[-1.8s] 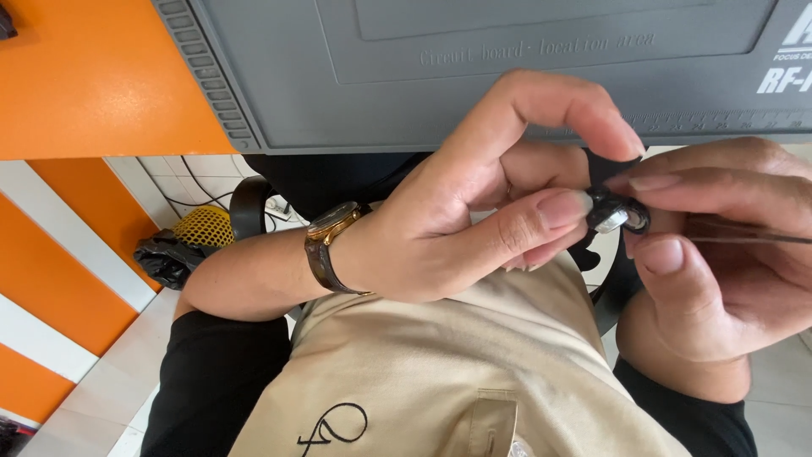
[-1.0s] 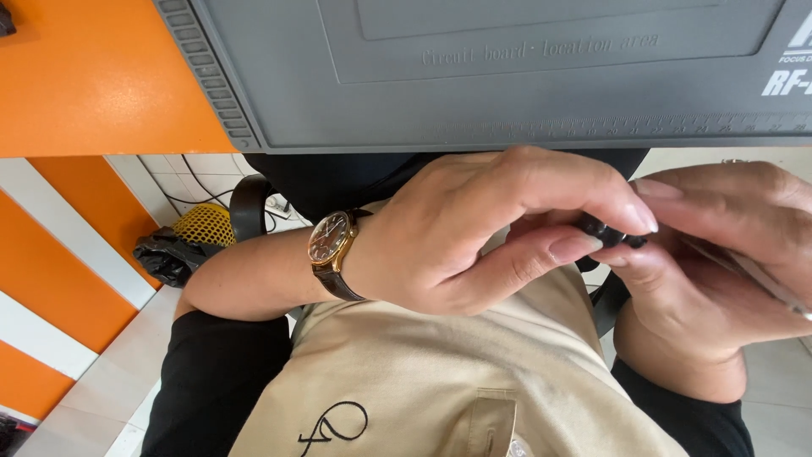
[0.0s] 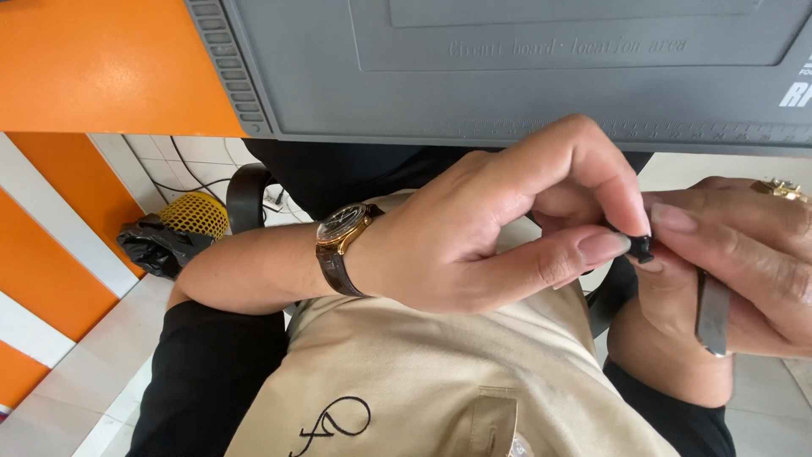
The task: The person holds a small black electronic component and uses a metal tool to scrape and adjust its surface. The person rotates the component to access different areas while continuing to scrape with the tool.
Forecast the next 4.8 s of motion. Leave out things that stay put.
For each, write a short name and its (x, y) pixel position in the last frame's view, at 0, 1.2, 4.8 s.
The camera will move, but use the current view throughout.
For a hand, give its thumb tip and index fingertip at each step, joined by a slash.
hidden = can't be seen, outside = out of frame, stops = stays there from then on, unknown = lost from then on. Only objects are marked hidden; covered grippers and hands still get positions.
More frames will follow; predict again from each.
small black earbud with open casing: (638, 248) (644, 269) hidden
metal tweezers: (713, 308) (741, 288) hidden
left hand: (605, 239)/(630, 219) (613, 247)/(645, 229) (600, 201)/(662, 172)
right hand: (638, 240)/(672, 215) (655, 272)/(647, 226) (724, 190)/(720, 184)

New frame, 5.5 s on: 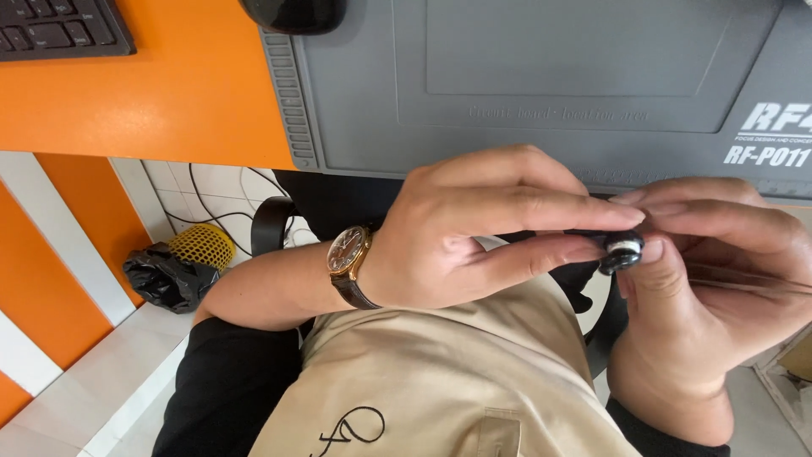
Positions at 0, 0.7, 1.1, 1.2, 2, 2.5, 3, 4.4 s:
small black earbud with open casing: (619, 250) (615, 240) (618, 237) (622, 230) (617, 250) (604, 249) (557, 226) (471, 188)
metal tweezers: (749, 282) (744, 299) (743, 297) (743, 297) (736, 323) (740, 350) (676, 333) (592, 246)
left hand: (591, 251)/(622, 214) (583, 242)/(596, 206) (584, 240)/(594, 203) (582, 243)/(599, 199) (584, 264)/(612, 221) (576, 262)/(600, 226) (549, 271)/(574, 203) (418, 205)/(444, 169)
right hand: (644, 233)/(663, 223) (628, 271)/(646, 228) (651, 281)/(654, 229) (630, 275)/(660, 218) (610, 272)/(654, 229) (626, 265)/(639, 239) (606, 218)/(615, 217) (523, 183)/(536, 180)

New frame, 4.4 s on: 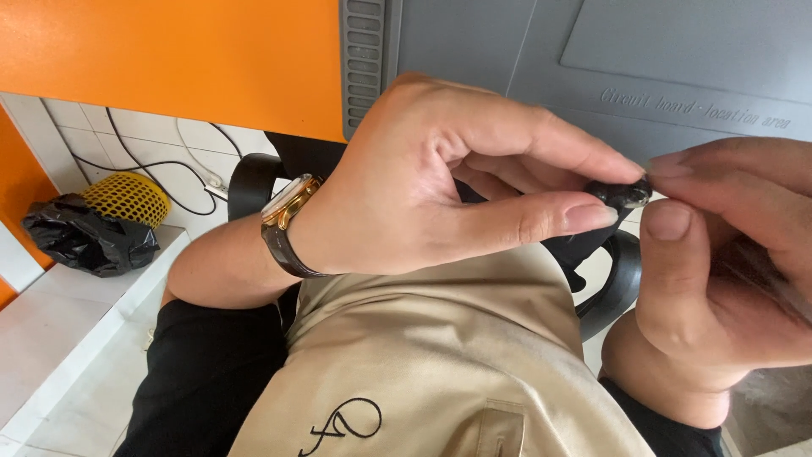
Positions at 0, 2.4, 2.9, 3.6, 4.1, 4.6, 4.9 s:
small black earbud with open casing: (622, 194) (630, 167) (627, 160) (633, 152) (635, 150) (638, 146) (639, 141)
metal tweezers: (761, 273) hidden (725, 230) (727, 267) (730, 276) (708, 300) (677, 293)
left hand: (599, 223)/(629, 176) (600, 202)/(620, 150) (598, 193)/(616, 142) (604, 188)/(617, 139) stops

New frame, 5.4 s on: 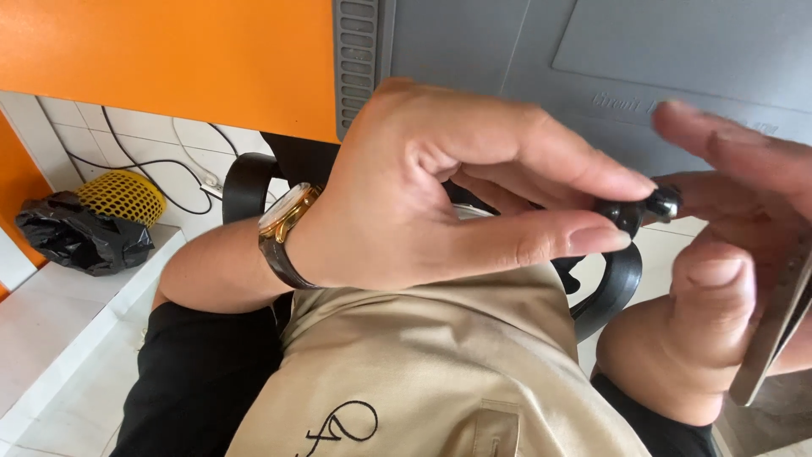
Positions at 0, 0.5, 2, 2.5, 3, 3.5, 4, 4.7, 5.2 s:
small black earbud with open casing: (637, 209) (649, 246) (646, 211) (649, 215) (654, 216) (653, 232) (657, 242) (667, 233) (655, 237)
metal tweezers: (780, 311) (768, 289) (753, 342) (754, 338) (753, 333) (758, 335) (765, 344) (783, 359) (764, 365)
left hand: (612, 242)/(638, 185) (614, 282)/(655, 237) (628, 246)/(653, 197) (625, 252)/(651, 203) (628, 258)/(658, 207) (631, 261)/(661, 211) (637, 271)/(672, 224) (637, 255)/(665, 206) (641, 262)/(666, 206)
right hand: (723, 239)/(728, 143) (660, 237)/(643, 202) (667, 206)/(675, 226) (671, 206)/(670, 233) (683, 194)/(709, 231) (682, 227)/(696, 215) (690, 238)/(698, 241) (699, 262)/(697, 248) (678, 274)/(692, 249)

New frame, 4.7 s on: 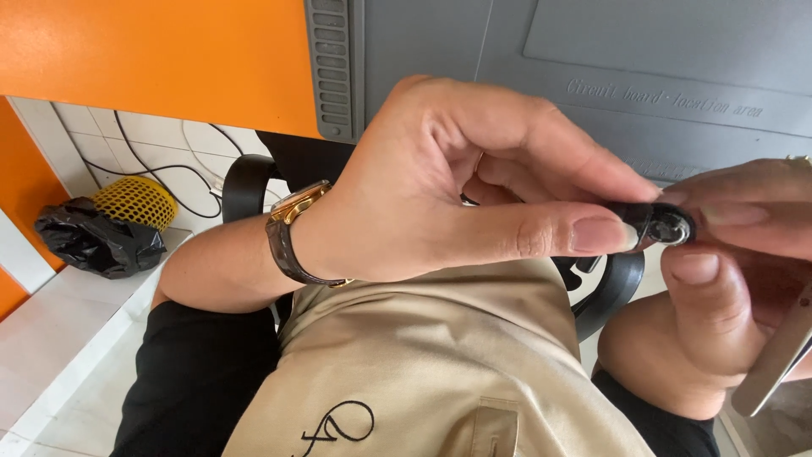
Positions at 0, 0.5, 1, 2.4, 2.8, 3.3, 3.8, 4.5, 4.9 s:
small black earbud with open casing: (653, 225) (641, 230) (651, 232) (645, 233) (645, 246) (649, 249) (659, 254) (644, 271) (638, 273)
metal tweezers: (779, 353) (759, 359) (752, 362) (704, 368) (718, 373) (783, 324) (776, 276) (745, 374) (771, 408)
left hand: (612, 246)/(641, 196) (619, 253)/(642, 196) (614, 246)/(643, 194) (620, 244)/(647, 196) (622, 268)/(651, 218) (605, 242)/(642, 235) (628, 262)/(642, 234) (612, 285)/(644, 230) (610, 278)/(641, 230)
right hand: (692, 255)/(692, 241) (671, 268)/(685, 241) (681, 257)/(691, 233) (641, 259)/(689, 251) (655, 275)/(697, 251) (661, 263)/(661, 244) (698, 277)/(644, 250) (683, 268)/(671, 264) (639, 313)/(669, 302)

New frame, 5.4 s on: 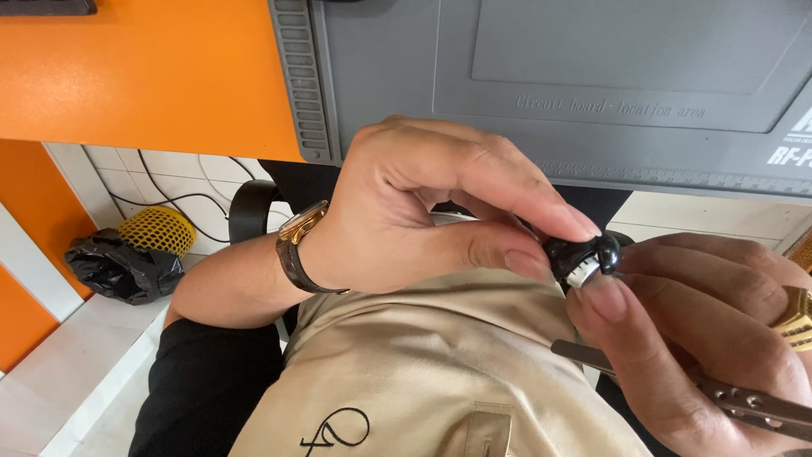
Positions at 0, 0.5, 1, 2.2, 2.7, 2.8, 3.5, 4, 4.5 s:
small black earbud with open casing: (582, 259) (584, 252) (587, 254) (601, 243) (610, 232) (603, 240) (623, 241) (630, 246) (614, 244)
metal tweezers: (710, 392) (690, 384) (705, 362) (712, 345) (697, 354) (702, 338) (753, 350) (757, 360) (711, 364)
left hand: (556, 265)/(569, 224) (552, 270)/(565, 219) (558, 270)/(556, 248) (578, 261)/(578, 236) (577, 270)/(584, 216) (576, 271)/(588, 216) (577, 274)/(591, 215) (581, 279)/(597, 217) (587, 271)/(594, 218)
right hand: (579, 282)/(593, 281) (577, 261)/(589, 274) (569, 287)/(599, 274) (585, 277)/(610, 256) (648, 258)/(701, 234) (633, 243)/(683, 216) (673, 227)/(643, 235) (705, 291)/(663, 293) (645, 268)/(673, 245)

